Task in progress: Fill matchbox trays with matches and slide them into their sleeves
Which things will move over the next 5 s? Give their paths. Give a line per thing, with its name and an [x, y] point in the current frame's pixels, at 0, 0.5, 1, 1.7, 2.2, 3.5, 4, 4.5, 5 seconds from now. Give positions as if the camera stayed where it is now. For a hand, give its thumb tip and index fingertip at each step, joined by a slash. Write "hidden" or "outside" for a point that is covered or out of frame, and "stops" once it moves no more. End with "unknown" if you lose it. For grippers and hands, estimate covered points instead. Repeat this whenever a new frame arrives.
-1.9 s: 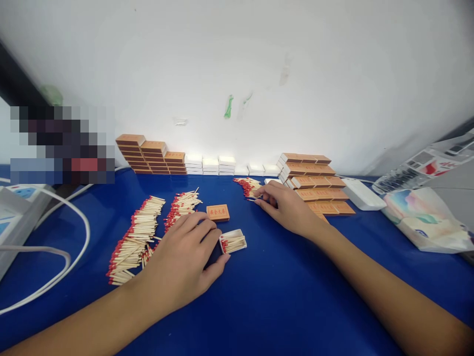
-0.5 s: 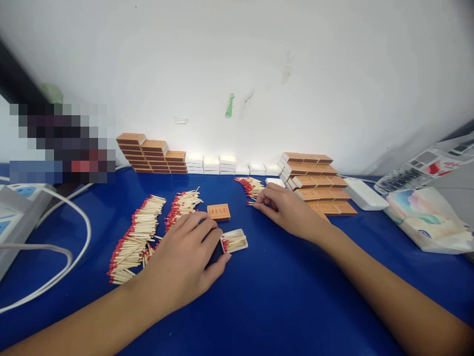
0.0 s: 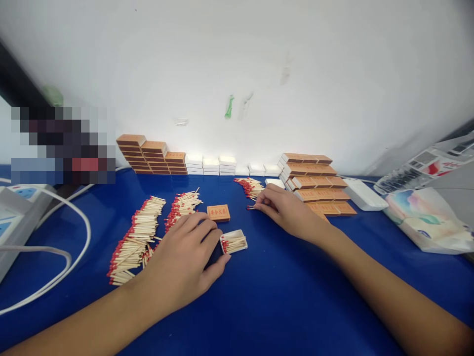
red-tipped match: [255, 208] [255, 212] [237, 231] [235, 238] hidden hidden hidden hidden hidden
red-tipped match: hidden hidden hidden hidden hidden [256, 200] [255, 200] [255, 201] [234, 232]
right hand: [257, 205]/[261, 208] [258, 208]/[262, 213] [243, 226]/[244, 230] [243, 235]/[243, 240] [260, 203]/[262, 205] [260, 199]/[257, 197] [260, 200]/[260, 202] [260, 200]/[263, 204] [242, 227]/[243, 229]

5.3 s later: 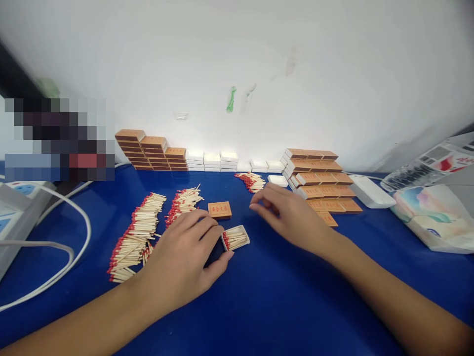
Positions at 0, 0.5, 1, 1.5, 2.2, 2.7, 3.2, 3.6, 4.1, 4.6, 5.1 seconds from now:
red-tipped match: hidden [257, 196] [254, 200] [237, 234] hidden hidden hidden hidden hidden hidden hidden
red-tipped match: hidden hidden hidden hidden [256, 193] [256, 198] [235, 233] hidden hidden hidden hidden
right hand: [254, 206]/[254, 208] [262, 196]/[266, 199] [260, 200]/[263, 203] [245, 229]/[247, 230] [261, 195]/[258, 194] [259, 198]/[264, 201] [240, 230]/[243, 234] [255, 203]/[255, 205] [265, 193]/[268, 198] [265, 193]/[263, 194] [263, 194]/[265, 197]

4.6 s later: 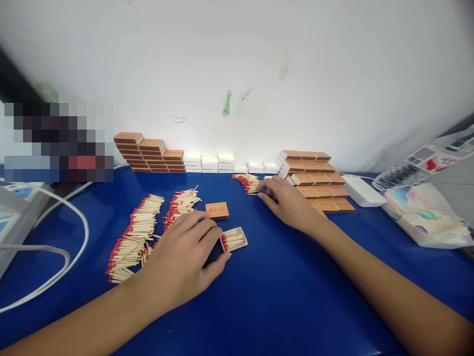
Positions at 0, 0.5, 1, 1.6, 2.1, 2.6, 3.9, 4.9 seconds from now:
red-tipped match: [255, 193] [254, 196] [233, 230] hidden hidden hidden hidden hidden
red-tipped match: hidden hidden hidden hidden hidden [253, 193] [231, 234] hidden
right hand: [261, 193]/[259, 194] [260, 194]/[262, 197] [243, 224]/[244, 226] [258, 195]/[254, 193] [259, 195]/[260, 198] [258, 194]/[257, 196] [237, 230]/[238, 236] [259, 195]/[258, 195]

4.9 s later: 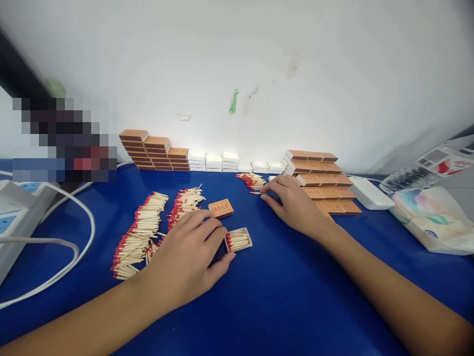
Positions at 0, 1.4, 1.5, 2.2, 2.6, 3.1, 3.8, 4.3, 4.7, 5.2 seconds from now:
red-tipped match: [256, 193] [238, 230] [236, 232] hidden hidden hidden hidden hidden hidden hidden
red-tipped match: hidden hidden hidden hidden [260, 191] [262, 199] [262, 202] [258, 197] [241, 233] [237, 234]
right hand: [264, 195]/[263, 195] [247, 223]/[247, 232] [248, 229]/[247, 237] [268, 194]/[262, 192] [266, 194]/[261, 191] [264, 198]/[269, 200] [267, 201]/[272, 205] [263, 196]/[267, 200] [250, 225]/[252, 231] [244, 231]/[245, 233]

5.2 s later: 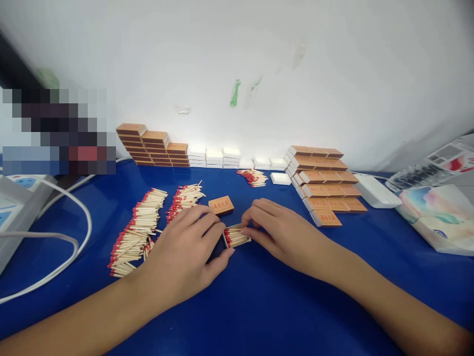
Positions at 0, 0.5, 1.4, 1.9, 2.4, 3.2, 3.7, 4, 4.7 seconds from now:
white matchbox tray: [237, 235] [238, 238] [237, 238] [237, 236] [236, 237] [238, 240] [227, 220] [224, 212] [227, 213]
orange matchbox sleeve: [221, 206] [221, 206] [221, 206] [221, 206] [221, 206] [219, 206] [252, 205] [250, 209] [247, 205]
red-tipped match: hidden hidden [256, 197] [236, 229] [235, 230] hidden hidden hidden hidden
left hand: [230, 243]/[226, 234] [232, 247]/[227, 236] [232, 247]/[227, 234] [232, 246]/[226, 235] [231, 246]/[226, 235] [231, 249]/[232, 233] [223, 229]/[219, 220] [219, 221]/[214, 208] [222, 226]/[221, 207]
right hand: [244, 229]/[245, 231] [264, 192]/[257, 188] [260, 194]/[263, 199] [241, 223]/[244, 229] [244, 223]/[244, 230] [229, 215]/[222, 201] [260, 214]/[255, 200] [258, 221]/[254, 206] [256, 213]/[246, 196]

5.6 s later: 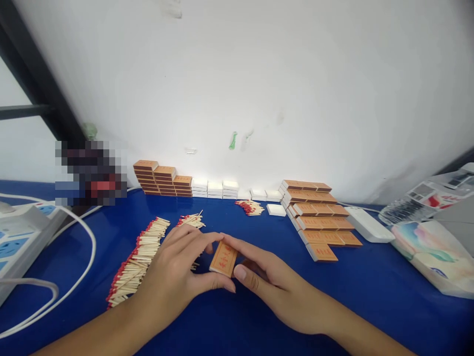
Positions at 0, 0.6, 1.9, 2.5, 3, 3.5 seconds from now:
white matchbox tray: [223, 260] [230, 257] [357, 256] hidden hidden hidden
orange matchbox sleeve: [224, 259] [231, 256] [360, 255] [360, 253] hidden hidden
left hand: [235, 285]/[225, 239] [221, 262]/[228, 244] [233, 290]/[247, 285] [273, 311]/[272, 267] [338, 224]/[320, 215] [335, 216]/[320, 210]
right hand: [233, 274]/[216, 239] [237, 269]/[225, 246] [366, 264]/[354, 248] [346, 249]/[348, 243] [365, 200]/[340, 213] [362, 200]/[332, 209]

